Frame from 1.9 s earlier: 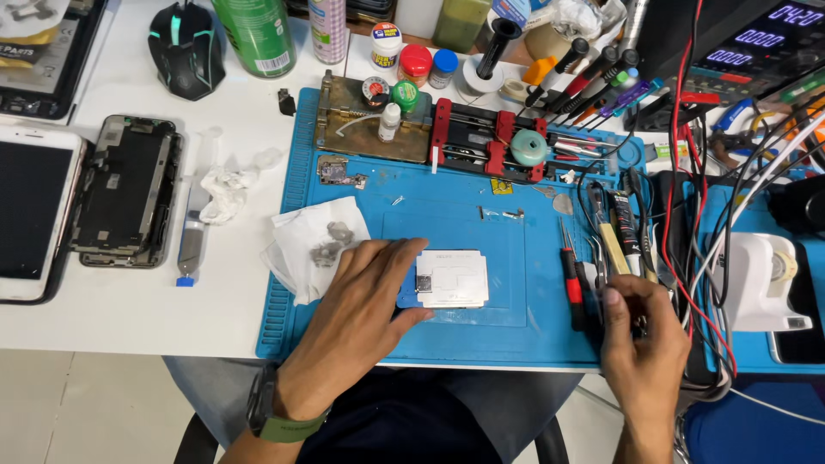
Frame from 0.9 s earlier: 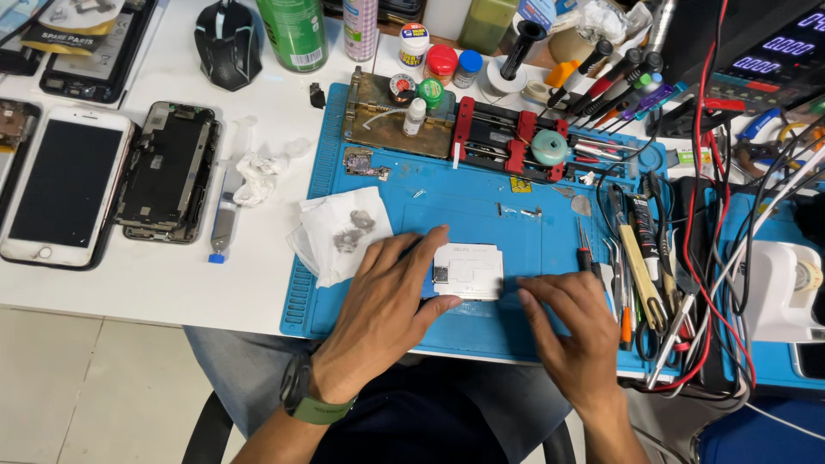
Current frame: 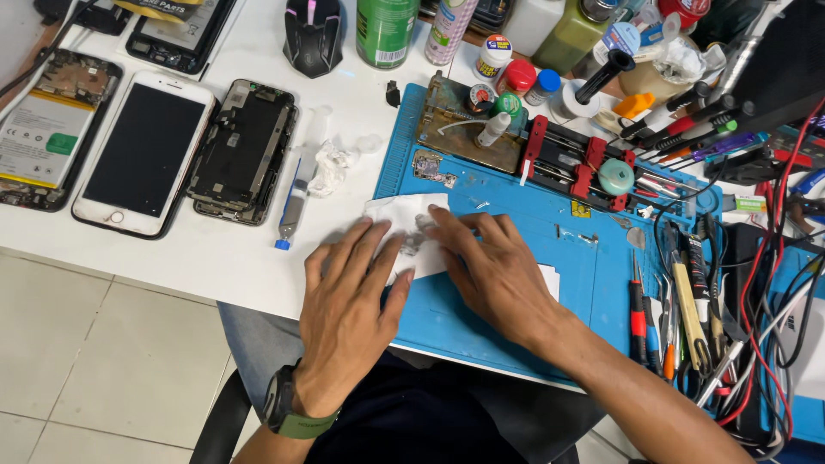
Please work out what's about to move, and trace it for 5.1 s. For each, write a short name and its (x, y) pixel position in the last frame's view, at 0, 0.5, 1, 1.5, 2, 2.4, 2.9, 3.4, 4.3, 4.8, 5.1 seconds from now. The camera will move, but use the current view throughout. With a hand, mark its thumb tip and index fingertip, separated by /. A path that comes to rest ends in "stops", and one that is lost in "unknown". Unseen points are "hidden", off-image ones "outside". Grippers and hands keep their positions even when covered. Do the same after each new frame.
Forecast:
blue reballing jig with metal stencil: (547, 281) (547, 281) (547, 281) (547, 281) (547, 281) (547, 281) (539, 260) (515, 255) (509, 261) (511, 268) (511, 268)
left hand: (411, 270)/(400, 238) (408, 267)/(412, 225) (410, 268)/(411, 229) (410, 269)/(412, 227) (491, 311)/(475, 254) (501, 325)/(501, 251) (484, 332)/(489, 270) (480, 332)/(484, 274) (479, 331)/(481, 280) (479, 339)/(482, 279) (480, 332)/(482, 277)
right hand: (444, 251)/(433, 212) (442, 238)/(428, 199) (445, 243)/(423, 212) (447, 244)/(424, 217) (568, 282)/(565, 218) (627, 312)/(659, 256) (542, 353)/(561, 321) (531, 362)/(541, 326) (532, 354)/(533, 329) (532, 368)/(528, 331) (535, 353)/(537, 337)

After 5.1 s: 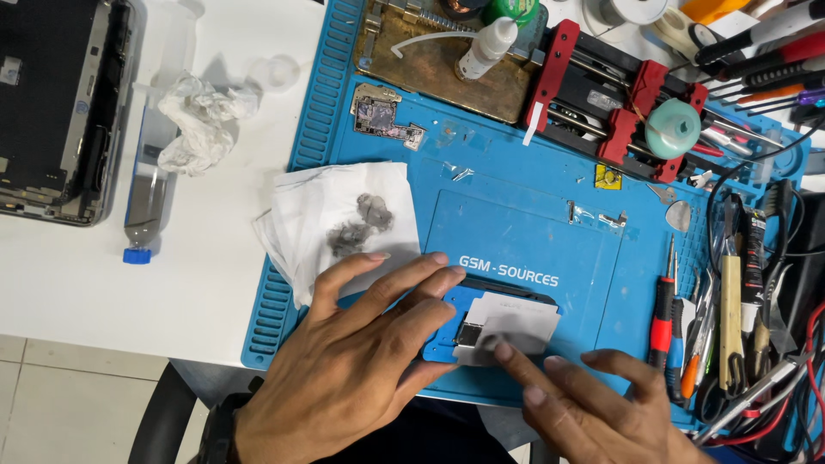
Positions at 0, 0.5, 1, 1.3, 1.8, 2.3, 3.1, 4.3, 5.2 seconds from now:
blue reballing jig with metal stencil: (495, 325) (490, 335) (497, 355) (497, 354) (499, 353) (494, 345) (471, 363) (471, 363) (483, 345)
left hand: (450, 365)/(452, 308) (451, 370)/(442, 306) (464, 386)/(444, 343) (461, 381)/(443, 353) (461, 376)/(443, 351) (457, 385)/(440, 329) (345, 299)/(318, 223) (432, 375)/(410, 292) (456, 384)/(431, 340)
right hand: (524, 394)/(529, 382) (474, 401)/(495, 377) (453, 427)/(502, 404) (451, 422)/(508, 397) (454, 422)/(513, 404) (458, 407)/(511, 386) (403, 253)/(375, 199) (562, 320)/(555, 233) (499, 391)/(518, 379)

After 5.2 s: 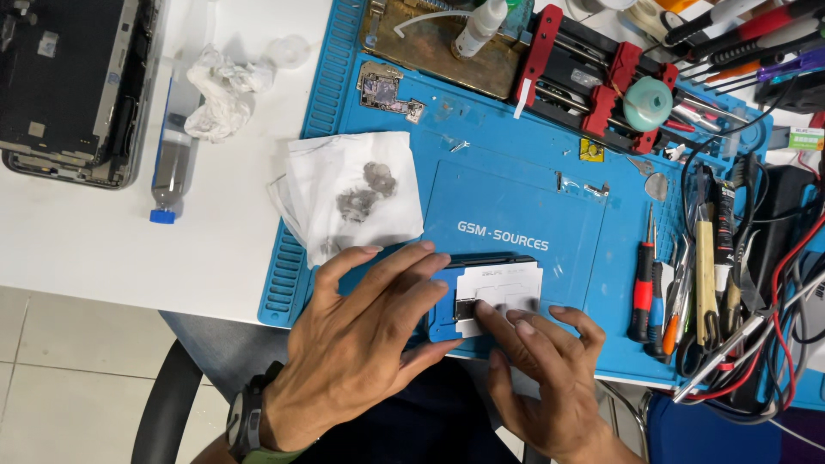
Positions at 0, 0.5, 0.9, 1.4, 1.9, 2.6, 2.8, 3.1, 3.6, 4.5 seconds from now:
left hand: (461, 337)/(439, 289) (458, 335)/(437, 294) (460, 335)/(435, 295) (465, 342)/(430, 307) (463, 346)/(427, 326) (462, 346)/(426, 329) (463, 345)/(426, 330) (464, 349)/(429, 328) stops
right hand: (499, 348)/(517, 328) (516, 336)/(488, 318) (525, 349)/(517, 334) (475, 371)/(514, 346) (468, 370)/(500, 352) (471, 362)/(502, 347) (476, 362)/(508, 347) (485, 354)/(508, 342) (501, 359)/(508, 347) (469, 385)/(503, 364)

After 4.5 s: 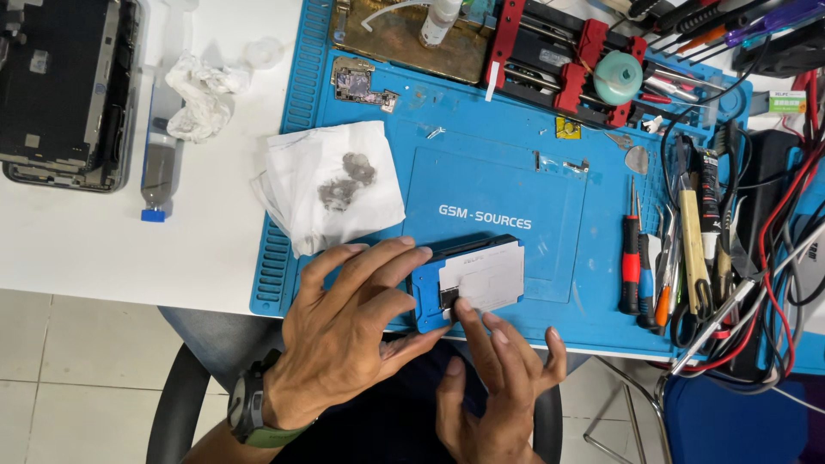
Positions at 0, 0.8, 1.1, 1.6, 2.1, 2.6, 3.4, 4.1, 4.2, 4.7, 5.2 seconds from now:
left hand: (449, 322)/(411, 300) (454, 324)/(413, 308) (449, 321)/(411, 310) (450, 321)/(411, 305) (449, 321)/(413, 301) (447, 318)/(413, 293) (430, 319)/(404, 270) (438, 317)/(427, 249) (439, 317)/(426, 251) (441, 314)/(427, 262) (463, 424)/(476, 419)
right hand: (458, 361)/(487, 336) (447, 376)/(487, 342) (443, 366)/(487, 327) (469, 349)/(503, 320) (495, 317)/(485, 309) (494, 341)/(483, 323) (666, 272)/(671, 264) (660, 263)/(662, 246) (662, 265)/(679, 235) (649, 277)/(665, 243) (651, 270)/(684, 254)

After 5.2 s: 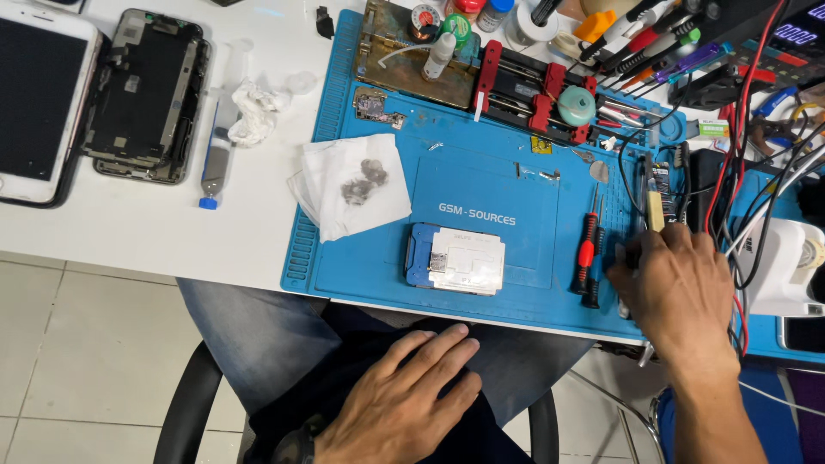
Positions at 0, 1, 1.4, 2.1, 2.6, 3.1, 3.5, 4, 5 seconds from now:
small flat metal scraper: hidden hidden (649, 232) (526, 188) (426, 152) (480, 175) (468, 247) (457, 248) (455, 245)
left hand: (462, 383)/(473, 380) (472, 373)/(474, 370) (471, 371)/(470, 366) (353, 200)/(346, 167) (355, 203)/(347, 167) (405, 263)/(414, 244) (472, 358)/(479, 306) (471, 356)/(482, 314) (470, 350)/(479, 316)
right hand: (618, 267)/(644, 254) (620, 255)/(642, 266) (650, 234)/(646, 234) (385, 167)/(377, 165) (411, 156)/(405, 161) (476, 188)/(462, 174) (492, 260)/(472, 251) (480, 259)/(461, 247) (481, 258)/(455, 244)

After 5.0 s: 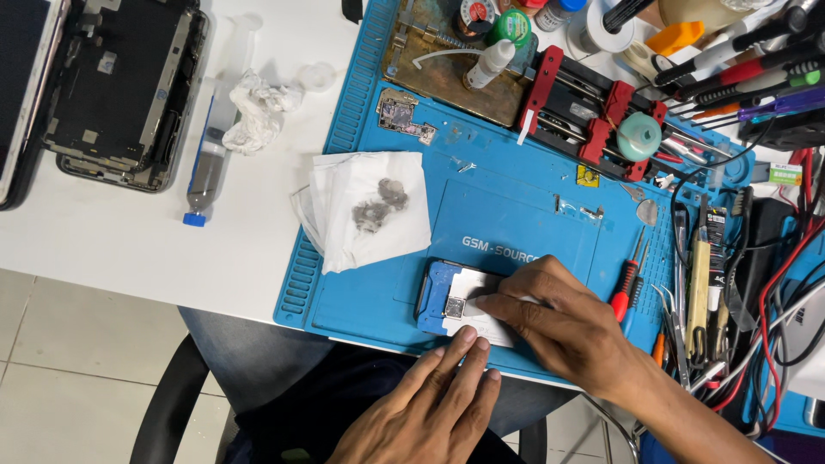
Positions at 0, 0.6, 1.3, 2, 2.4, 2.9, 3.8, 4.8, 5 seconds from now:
small flat metal scraper: (480, 305) (481, 299) (478, 304) (478, 314) (474, 302) (476, 310) (475, 314) (477, 316) (493, 323)
left hand: (480, 416)/(493, 374) (485, 414)/(494, 378) (481, 414)/(494, 381) (479, 413)/(490, 382) (477, 415)/(485, 381) (474, 418)/(476, 386) (472, 417)/(471, 392) stops
right hand: (507, 319)/(478, 296) (506, 320)/(483, 293) (500, 334)/(483, 303) (491, 346)/(476, 311) (486, 335)/(478, 304) (494, 340)/(487, 312) (500, 344)/(479, 311) (510, 340)/(483, 311) (519, 345)/(494, 316)

